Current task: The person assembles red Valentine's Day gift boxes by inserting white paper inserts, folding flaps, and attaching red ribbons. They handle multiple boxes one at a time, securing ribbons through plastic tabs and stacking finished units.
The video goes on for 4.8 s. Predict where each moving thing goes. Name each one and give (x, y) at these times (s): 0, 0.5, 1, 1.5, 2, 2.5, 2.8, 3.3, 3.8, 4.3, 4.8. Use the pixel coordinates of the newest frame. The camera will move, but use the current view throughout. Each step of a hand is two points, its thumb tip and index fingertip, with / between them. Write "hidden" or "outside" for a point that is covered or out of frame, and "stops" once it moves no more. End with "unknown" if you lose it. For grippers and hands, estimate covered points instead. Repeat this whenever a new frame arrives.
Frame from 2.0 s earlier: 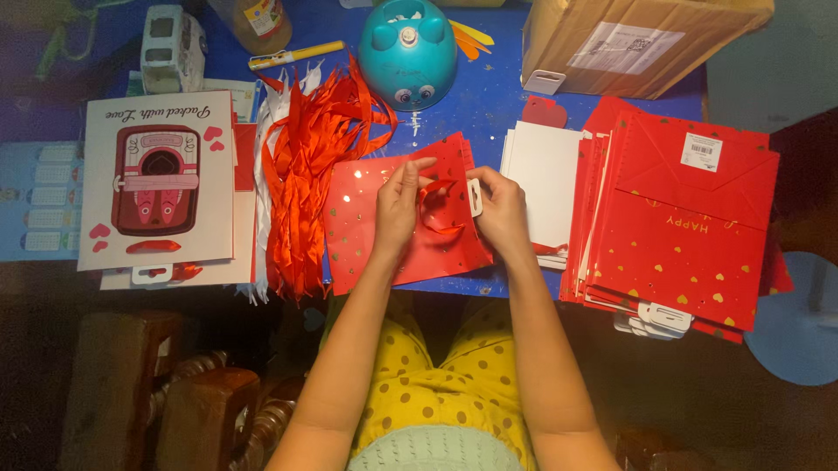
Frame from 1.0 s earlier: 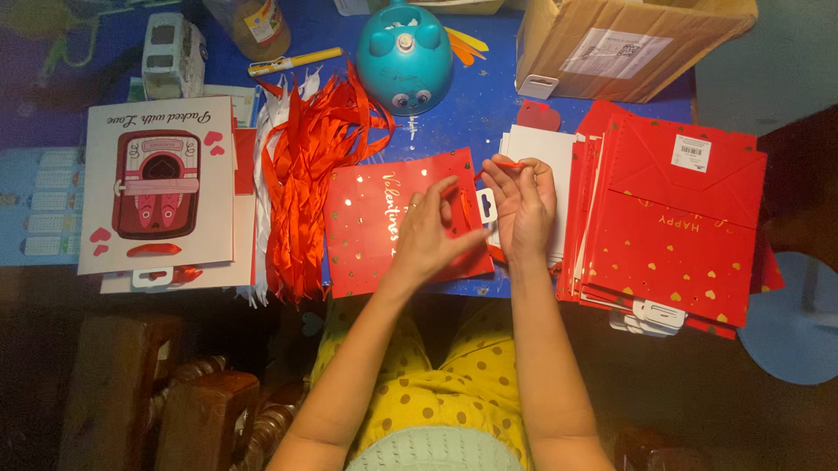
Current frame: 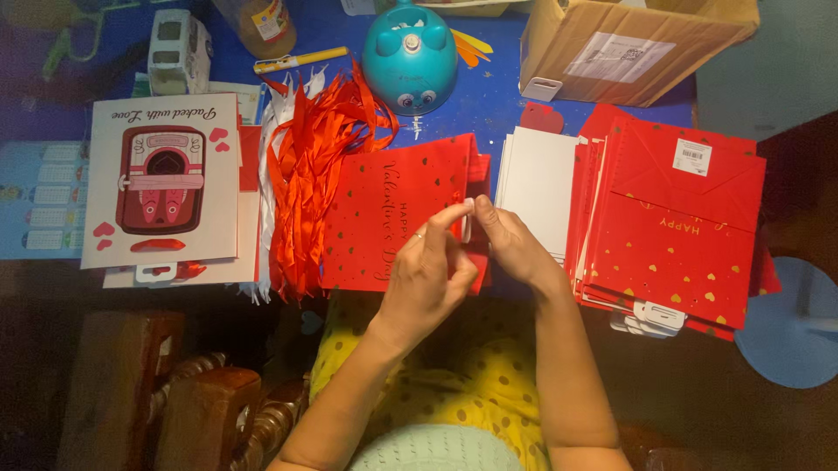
red Valentine's gift bag: (403, 216) (407, 215) (410, 215) (449, 234) (484, 112) (430, 203) stops
red ribbon: (461, 225) (462, 206) (461, 203) (512, 252) hidden hidden hidden hidden hidden hidden hidden
red ribbon: hidden hidden hidden hidden hidden hidden hidden hidden (380, 163) (395, 180) (435, 158)
left hand: (462, 255)/(462, 204) (461, 256)/(458, 212) (465, 257)/(464, 219) (519, 292)/(526, 273) (528, 308)/(525, 296) (496, 273)/(474, 210) (483, 249)/(471, 209) (366, 204)/(348, 181) (391, 210)/(390, 186) (425, 230)/(413, 201) (340, 170)/(332, 158)
right hand: (484, 202)/(465, 236) (525, 201)/(484, 215) (515, 215)/(487, 199) (510, 222)/(526, 252) (534, 229)/(529, 218) (506, 273)/(488, 262) (519, 241)/(496, 235) (440, 240)/(424, 228) (436, 236)/(420, 224) (435, 219)/(423, 211) (493, 206)/(491, 206)

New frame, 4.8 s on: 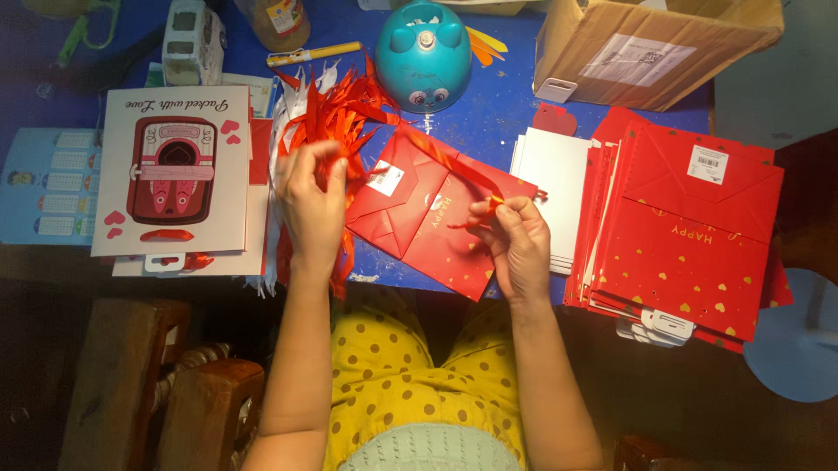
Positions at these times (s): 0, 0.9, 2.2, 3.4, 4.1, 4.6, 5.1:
red ribbon: (445, 157) (463, 257) (490, 256) (663, 338) (465, 261) (474, 258) (471, 252)
left hand: (349, 166)/(342, 154) (442, 190)/(453, 189) (341, 192)/(379, 190) (493, 255)/(480, 232) (456, 243)/(457, 244) (458, 245)/(463, 240) (462, 248)/(463, 243)
right hand: (502, 207)/(500, 208) (492, 338)/(494, 342) (623, 277)/(643, 260) (829, 348)/(783, 335) (480, 249)/(484, 244) (479, 253)/(484, 248) (481, 245)/(498, 217)

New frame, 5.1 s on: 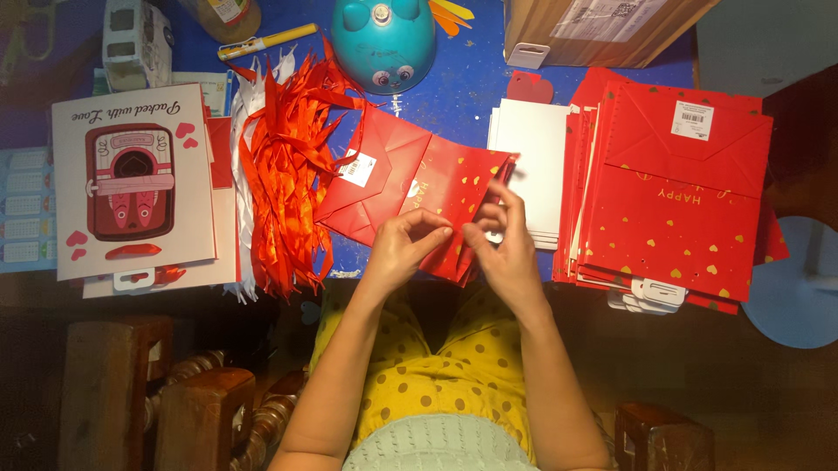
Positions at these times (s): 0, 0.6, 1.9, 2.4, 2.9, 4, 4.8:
red ribbon: (454, 235) (423, 203) (463, 221) (461, 222) (472, 209) (493, 223) hidden
left hand: (445, 232)/(446, 227) (364, 169)/(368, 166) (475, 193)/(473, 170) (465, 176)/(468, 170) (465, 194)/(465, 187) (452, 235)/(470, 198) (464, 241)/(478, 211)
right hand: (463, 228)/(478, 196) (464, 240)/(460, 220) (490, 215)/(490, 185) (485, 195)/(486, 188) (542, 183)/(537, 181) (452, 242)/(454, 223) (474, 245)/(474, 243)

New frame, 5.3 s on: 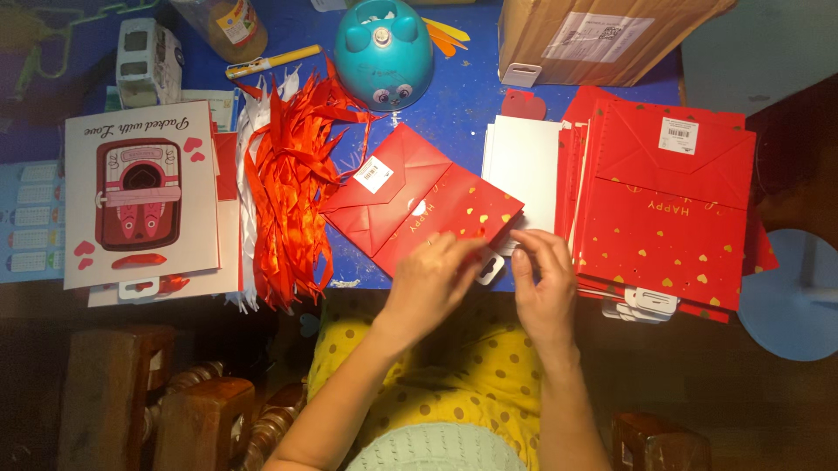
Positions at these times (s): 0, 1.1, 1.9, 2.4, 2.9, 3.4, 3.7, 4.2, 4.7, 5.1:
red Valentine's gift bag: (422, 212) (428, 217) (467, 154) (220, 172) (139, 199) (136, 206) stops
red ribbon: hidden (475, 259) (513, 255) (276, 252) (204, 261) (137, 269) stops
red Valentine's gift bag: (665, 204) (665, 204) (665, 204) (665, 204) (665, 204) (665, 204) (665, 204) (668, 198) (673, 196) (683, 183)
left hand: (475, 270)/(479, 238) (485, 317)/(466, 253) (466, 290)/(461, 235) (243, 276)/(243, 236) (212, 283)/(169, 235) (367, 247)/(351, 196) (524, 262)/(539, 204) (597, 289)/(627, 246) (619, 262)/(609, 257) (599, 234)/(627, 223)
right hand: (516, 251)/(514, 236) (483, 243)/(487, 217) (538, 261)/(543, 229) (306, 165)/(282, 126) (218, 217)/(211, 159) (371, 209)/(372, 164) (541, 234)/(558, 193) (674, 270)/(715, 247) (683, 268)/(711, 247) (704, 278)/(759, 257)

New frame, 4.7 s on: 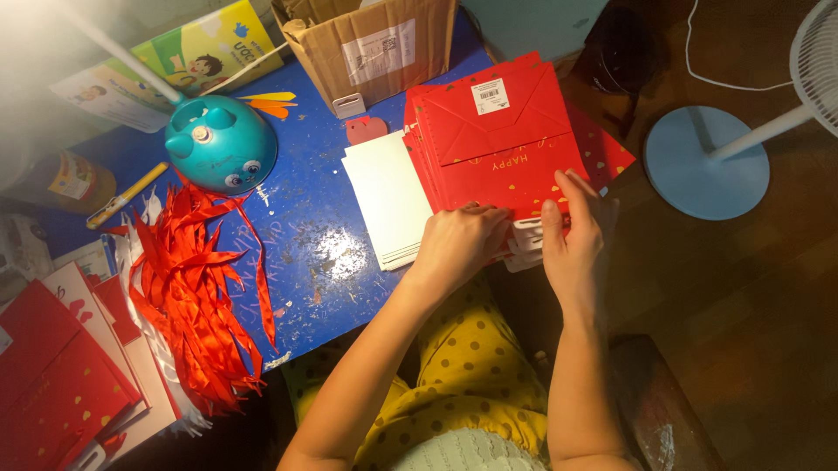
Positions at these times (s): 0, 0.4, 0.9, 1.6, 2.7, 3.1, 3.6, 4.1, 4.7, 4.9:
red Valentine's gift bag: (504, 150) (496, 139) (317, 179) (274, 231) (265, 219) (270, 212) (238, 254) stops
white paper insert: (389, 196) (389, 196) (389, 196) (389, 196) (389, 196) (389, 196) (389, 196) (407, 188) (405, 186) (413, 192)
left hand: (502, 222)/(494, 222) (466, 210)/(482, 190) (304, 191)/(307, 173) (158, 198)/(146, 175) (273, 225)/(227, 147) (282, 218)/(251, 159) (325, 211)/(308, 188) (406, 232)/(388, 192) (390, 186)/(381, 157) (401, 180)/(395, 154)
right hand: (547, 204)/(560, 175) (547, 209)/(578, 171) (375, 212)/(381, 210) (283, 234)/(267, 219) (294, 239)/(299, 235) (279, 81)/(281, 88) (375, 194)/(355, 166) (393, 177)/(366, 130) (393, 124)/(385, 119) (402, 124)/(394, 118)

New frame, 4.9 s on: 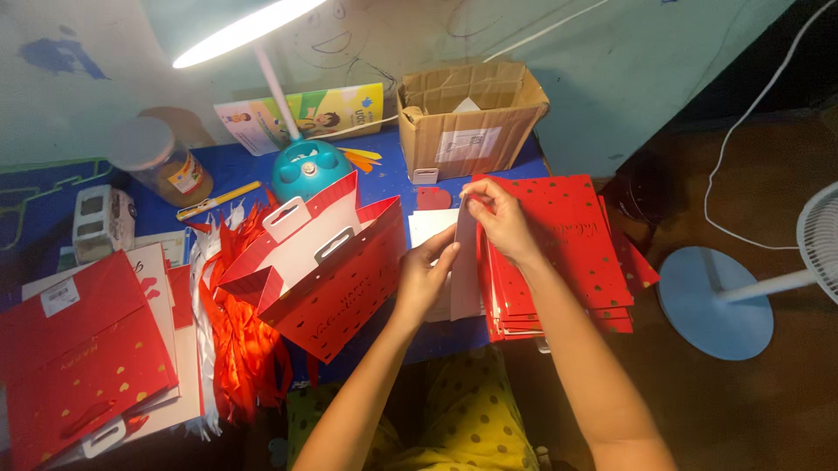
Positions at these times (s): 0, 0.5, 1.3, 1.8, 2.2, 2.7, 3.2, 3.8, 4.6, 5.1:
red Valentine's gift bag: (321, 268) (321, 268) (321, 268) (321, 268) (321, 268) (334, 276) (345, 275) (353, 281) (363, 283) (369, 276)
white paper insert: (465, 259) (469, 263) (475, 265) (485, 232) (456, 196) (273, 222) (320, 327) (348, 300) hidden hidden
left hand: (458, 246)/(456, 223) (482, 265)/(454, 214) (470, 262)/(450, 215) (471, 254)/(454, 219) (432, 235)/(423, 196) (305, 232)/(297, 240) (359, 316)/(301, 210) (384, 333)/(334, 226) (384, 341)/(342, 227) (392, 336)/(358, 214)
right hand: (467, 201)/(463, 195) (479, 212)/(468, 188) (484, 225)/(481, 185) (468, 224)/(525, 161) (487, 191)/(499, 205) (368, 165)/(368, 169) (426, 288)/(417, 277) (366, 322)/(359, 281) (423, 302)/(355, 222) (411, 256)/(375, 212)

